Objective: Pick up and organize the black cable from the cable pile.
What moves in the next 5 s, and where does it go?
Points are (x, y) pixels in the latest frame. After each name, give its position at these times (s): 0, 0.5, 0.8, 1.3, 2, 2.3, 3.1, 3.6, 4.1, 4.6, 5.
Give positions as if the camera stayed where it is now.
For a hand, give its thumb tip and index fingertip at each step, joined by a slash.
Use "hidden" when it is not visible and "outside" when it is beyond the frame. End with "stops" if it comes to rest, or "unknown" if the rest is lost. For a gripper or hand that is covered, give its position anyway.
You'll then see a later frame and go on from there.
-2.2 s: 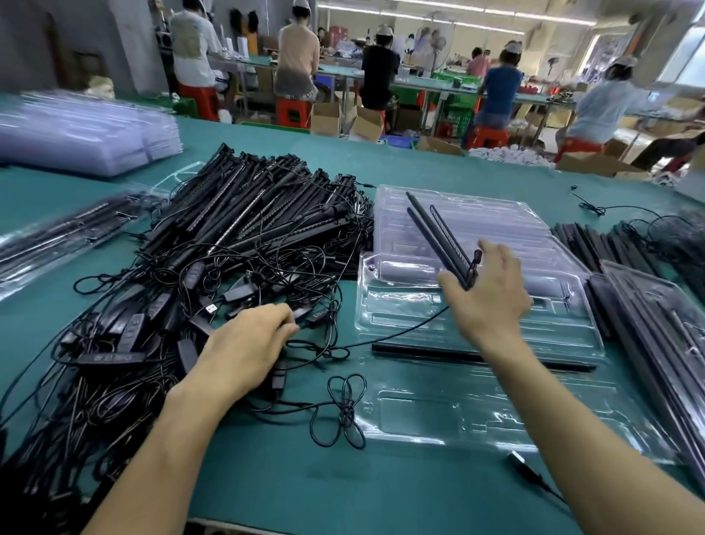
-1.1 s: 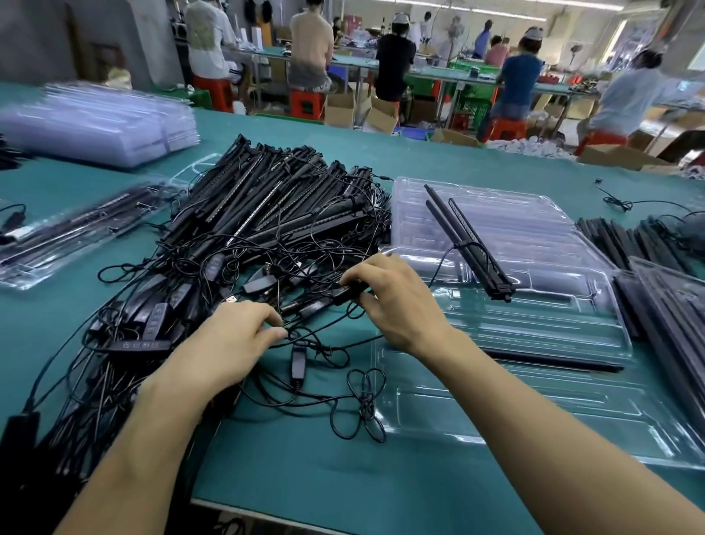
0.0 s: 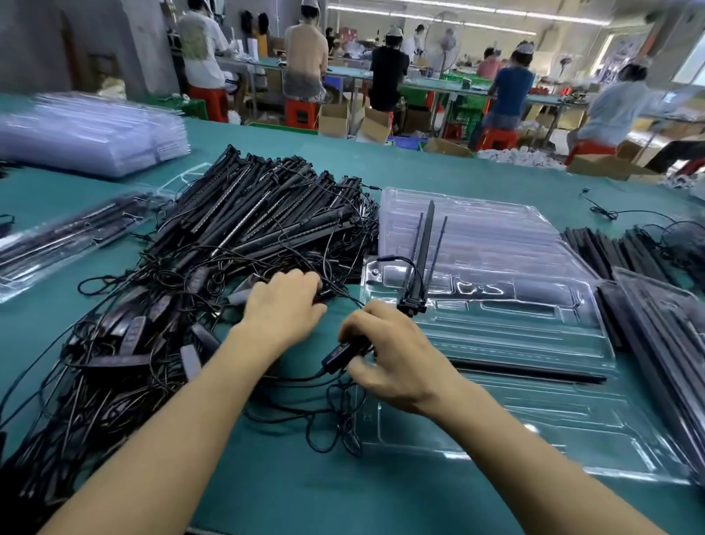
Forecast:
black LED light bar set with cable and inline controller: (422, 259) (409, 259) (356, 302) (329, 334) (333, 265) (304, 310) (303, 277) (281, 290) (242, 258) (416, 151) (573, 198)
left hand: (324, 298)/(317, 282) (293, 273)/(291, 299) (221, 298)/(212, 331) (330, 315)/(323, 302) (330, 279)/(325, 253) (338, 285)/(332, 294) (322, 298)/(325, 268) (281, 307)/(261, 301) (233, 275)/(214, 289) (430, 188)/(386, 207) (365, 236)/(361, 224)
right hand: (348, 352)/(343, 340) (345, 306)/(355, 306) (376, 265)/(388, 286) (371, 286)/(385, 292) (369, 265)/(364, 259) (343, 303)/(343, 311) (372, 276)/(368, 297) (386, 265)/(381, 270) (390, 237)/(390, 242) (305, 332)/(294, 288) (517, 194)/(513, 218)

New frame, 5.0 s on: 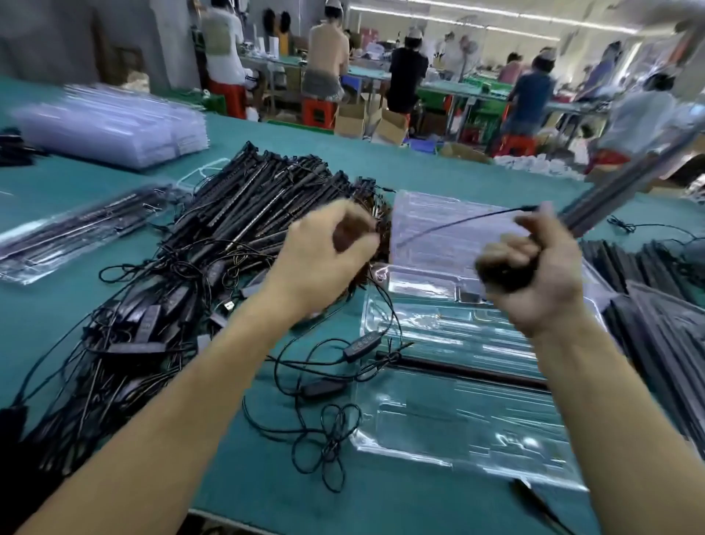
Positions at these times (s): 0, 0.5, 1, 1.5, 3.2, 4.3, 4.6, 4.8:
black LED light bar set with cable and inline controller: (589, 210) (680, 221) (455, 176) (644, 207) outside (312, 256) (281, 289) (301, 298)
left hand: (378, 237)/(374, 226) (319, 237)/(290, 286) (425, 166)/(416, 169) (385, 339)/(379, 335) (311, 283)/(302, 261) (335, 258)/(328, 275) (307, 284)/(296, 272) (323, 288)/(314, 277)
right hand: (532, 203)/(527, 226) (622, 236)/(607, 249) (374, 265)/(374, 253) (578, 186)/(573, 188) (648, 261)/(660, 272) (286, 313)/(309, 266) (341, 267)/(342, 290) (366, 280)/(363, 276)

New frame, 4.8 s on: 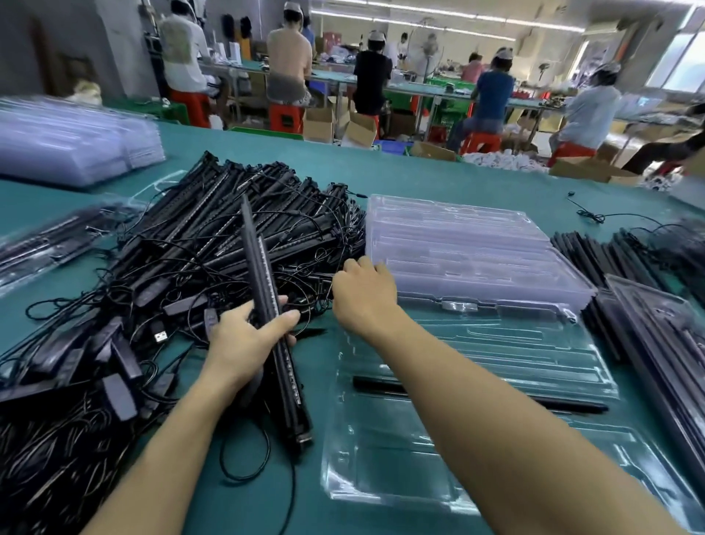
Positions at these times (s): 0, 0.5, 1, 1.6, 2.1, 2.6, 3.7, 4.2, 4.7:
black LED light bar set with cable and inline controller: (273, 325) (273, 328) (276, 334) (272, 336) (273, 336) (271, 338) (286, 325) (658, 296) (535, 359)
short black plastic spike: hidden hidden hidden hidden (523, 424) (541, 450) (544, 451) (565, 467) (618, 509)
left hand: (297, 313)/(287, 301) (304, 317)/(275, 293) (297, 312)/(286, 294) (294, 315)/(281, 303) (294, 314)/(281, 307) (292, 316)/(277, 309) (312, 307)/(300, 285) (519, 361)/(547, 318) (366, 313)/(364, 317)
right hand: (345, 297)/(342, 293) (336, 290)/(327, 283) (333, 290)/(324, 281) (345, 281)/(325, 272) (531, 433)/(524, 426) (566, 455)/(550, 427) (596, 471)/(573, 442) (507, 330)/(454, 292) (539, 345)/(521, 308)

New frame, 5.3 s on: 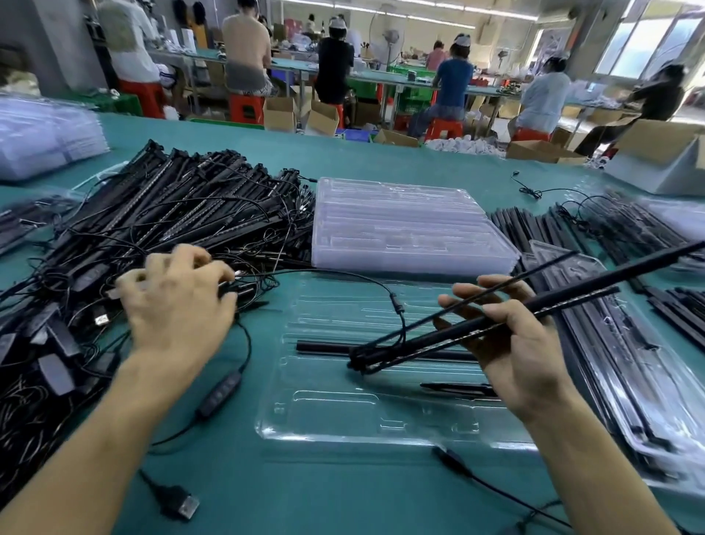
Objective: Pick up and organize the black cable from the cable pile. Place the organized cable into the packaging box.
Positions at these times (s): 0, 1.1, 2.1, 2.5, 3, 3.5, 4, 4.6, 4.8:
black LED light bar set with cable and inline controller: (490, 314) (428, 352) (421, 373) (423, 375) (422, 378) (425, 378) (404, 366) stops
left hand: (235, 294)/(229, 285) (315, 314)/(312, 327) (342, 369)/(340, 349) (355, 372)/(356, 347) (361, 375)/(354, 355) (363, 379)/(365, 354) (348, 369)/(351, 344) (347, 364)/(349, 337) (347, 367)/(349, 337)
right hand: (479, 310)/(478, 287) (451, 348)/(451, 346) (493, 413)/(483, 407) (521, 389)/(508, 372) (531, 376)/(514, 373) (528, 387)/(517, 369) (471, 397)/(460, 390) (369, 320)/(351, 302) (332, 306)/(343, 271)

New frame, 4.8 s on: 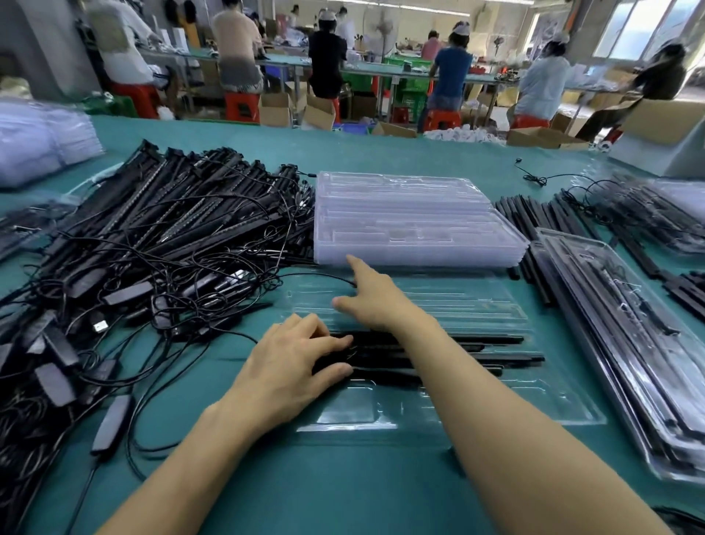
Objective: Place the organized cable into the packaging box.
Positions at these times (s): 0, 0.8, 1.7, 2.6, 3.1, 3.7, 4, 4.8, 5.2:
black LED light bar set with cable and inline controller: (413, 360) (406, 361) (407, 359) (389, 357) (392, 354) (394, 358) (392, 360) stops
left hand: (354, 365)/(354, 333) (308, 312)/(264, 341) (328, 276)/(311, 282) (304, 349)/(316, 339) (324, 361)/(317, 333) (319, 360)/(317, 341) (317, 362)/(315, 347) (321, 360)/(317, 342) (319, 356)/(307, 348)
right hand: (336, 302)/(345, 266) (502, 273)/(513, 308) (419, 377)/(417, 327) (458, 383)/(457, 366) (488, 373)/(477, 370) (486, 384)/(479, 381) (479, 383)/(473, 372) (502, 363)/(471, 355) (457, 378)/(459, 366)

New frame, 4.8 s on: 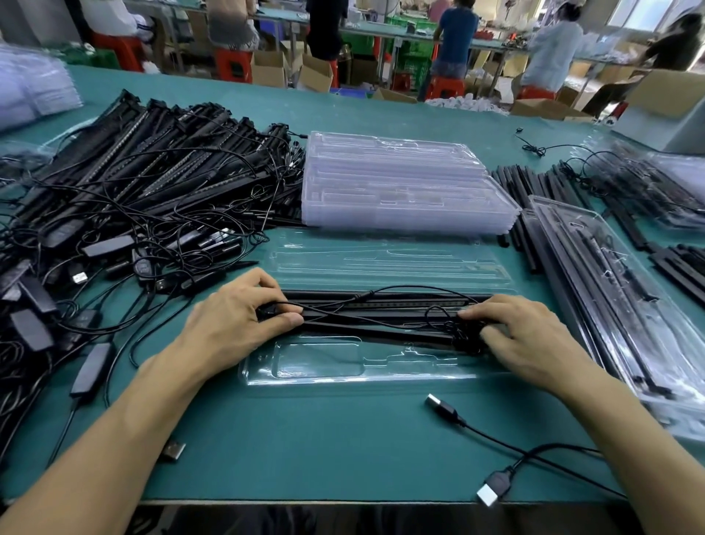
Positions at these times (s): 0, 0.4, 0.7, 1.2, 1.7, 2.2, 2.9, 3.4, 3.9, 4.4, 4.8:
black LED light bar set with cable and inline controller: (374, 320) (371, 316) (381, 315) (379, 320) (380, 317) (376, 317) (379, 317) (389, 318) (394, 322) (393, 314) (389, 315)
left hand: (304, 316)/(302, 300) (303, 312)/(292, 306) (292, 272)/(268, 270) (246, 246)/(233, 265) (296, 323)/(288, 291) (271, 250)/(262, 263) (215, 182)/(221, 230) (346, 313)/(309, 318) (372, 322)/(369, 297) (424, 368)/(424, 344) (388, 366)/(391, 353)
right hand: (486, 325)/(456, 318) (439, 338)/(443, 326) (485, 318)/(472, 312) (518, 289)/(502, 295) (480, 291)/(468, 288) (541, 281)/(555, 277) (515, 324)/(511, 308) (582, 272)/(595, 257) (526, 316)/(516, 297) (429, 367)/(419, 347) (430, 365)/(410, 348)

